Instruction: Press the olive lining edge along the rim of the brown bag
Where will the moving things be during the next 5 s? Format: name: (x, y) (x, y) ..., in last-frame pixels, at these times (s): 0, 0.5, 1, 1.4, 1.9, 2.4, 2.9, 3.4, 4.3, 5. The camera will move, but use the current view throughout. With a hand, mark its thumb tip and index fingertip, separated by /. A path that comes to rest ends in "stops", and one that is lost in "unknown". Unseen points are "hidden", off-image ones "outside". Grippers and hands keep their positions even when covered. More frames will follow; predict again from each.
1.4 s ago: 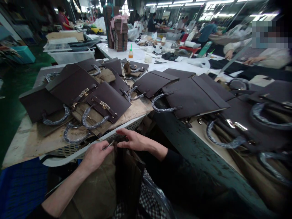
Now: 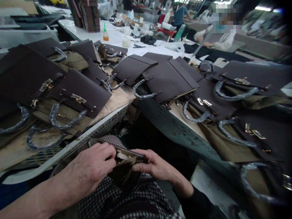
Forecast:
brown handbag with olive lining: (112, 165) (118, 166) (121, 164) (122, 165) (122, 166) (123, 162) (123, 163) (122, 163) (126, 168) (125, 167)
left hand: (110, 165)/(112, 172) (113, 164)/(125, 164) (117, 154)/(121, 159) (118, 159)/(123, 162) (120, 154)/(119, 158) (123, 149)/(121, 154) (121, 147)/(117, 152) (115, 145)/(114, 148) (131, 157)/(130, 162) (121, 152)/(121, 156)
right hand: (134, 171)/(124, 155) (134, 171)/(124, 155) (134, 168)/(125, 155) (134, 169)/(125, 153) (134, 171)/(125, 154) (137, 159)/(129, 149) (137, 162)/(128, 152) (137, 164)/(128, 155) (134, 168)/(127, 160) (133, 165)/(125, 158)

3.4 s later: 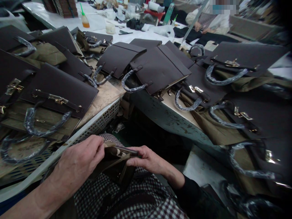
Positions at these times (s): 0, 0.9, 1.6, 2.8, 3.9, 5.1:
brown handbag with olive lining: (111, 167) (116, 172) (115, 171) (113, 168) (115, 167) (112, 161)
left hand: (103, 148)/(102, 150) (121, 158)/(121, 164) (110, 154)/(111, 158) (116, 149)/(122, 154) (107, 166)/(109, 166) (110, 141)/(105, 145)
right hand: (128, 166)/(118, 156) (125, 170)/(118, 162) (124, 167)/(115, 159) (127, 167)/(118, 157) (128, 159)/(120, 148) (128, 150)/(120, 144)

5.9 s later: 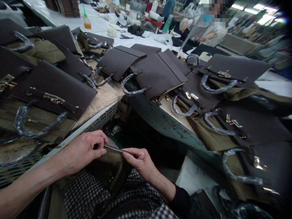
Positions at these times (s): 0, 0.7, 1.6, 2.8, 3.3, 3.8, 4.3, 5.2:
brown handbag with olive lining: (108, 169) (108, 168) (101, 169) (96, 167) (97, 169) (100, 168) outside (84, 187)
left hand: (106, 149)/(98, 154) (106, 144)/(101, 149) (99, 146)/(92, 150) (87, 139)/(78, 147) (87, 140)/(79, 147) (79, 166)/(81, 142) outside/(54, 186) (69, 162)/(69, 168)
right hand: (123, 155)/(118, 153) (124, 154)/(121, 153) (106, 151)/(112, 155) (107, 149)/(115, 156) (89, 148)/(91, 145) (94, 145)/(92, 145) (85, 175)/(85, 176) (93, 159)/(80, 158)

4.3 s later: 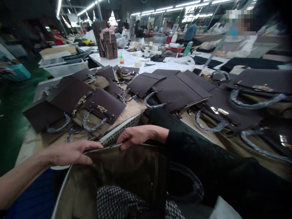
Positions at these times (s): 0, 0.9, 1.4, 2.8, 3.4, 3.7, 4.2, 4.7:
brown handbag with olive lining: (120, 176) (118, 166) (119, 165) (123, 164) (121, 165) (120, 166) stops
left hand: (93, 165)/(106, 154) (111, 146)/(110, 152) (115, 146)/(111, 150) (122, 146)/(124, 145) (122, 142)/(126, 144) (122, 143)/(118, 148) (124, 143)/(122, 148) (102, 146)/(98, 153)
right hand: (123, 151)/(122, 154) (124, 150)/(116, 148) (114, 146)/(117, 150) (150, 144)/(157, 154) (126, 143)/(126, 143) (125, 144)/(126, 146) (123, 143)/(127, 146) (128, 143)/(133, 147)

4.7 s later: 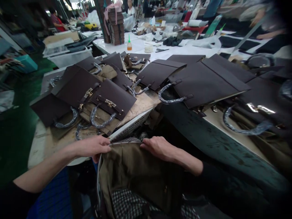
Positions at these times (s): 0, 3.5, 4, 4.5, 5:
brown handbag with olive lining: (135, 174) hidden outside (141, 193) (142, 189)
glue squeeze bottle with green nozzle: hidden hidden hidden (252, 190) (170, 156)

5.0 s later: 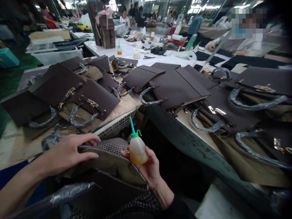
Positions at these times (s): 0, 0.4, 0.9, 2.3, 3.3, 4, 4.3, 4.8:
brown handbag with olive lining: (107, 179) (110, 186) (67, 199) (106, 165) (99, 163) (88, 163) (87, 164) (86, 165)
glue squeeze bottle with green nozzle: (138, 150) (136, 157) (128, 166) (137, 147) (133, 136) (107, 131) (102, 132) (92, 132)
left hand: (97, 154)/(99, 140) (96, 181)/(103, 168) (112, 206)/(121, 197) (105, 156)/(109, 144) (103, 159)/(106, 146) (103, 161)/(104, 149) (103, 161)/(103, 150) (104, 163)/(103, 152)
right hand: (146, 147)/(132, 146) (144, 154)/(127, 153) (136, 161)/(122, 159) (148, 143)/(130, 143) (139, 134)/(132, 127) (107, 139)/(110, 119) (103, 141)/(101, 119) (94, 144)/(88, 120)

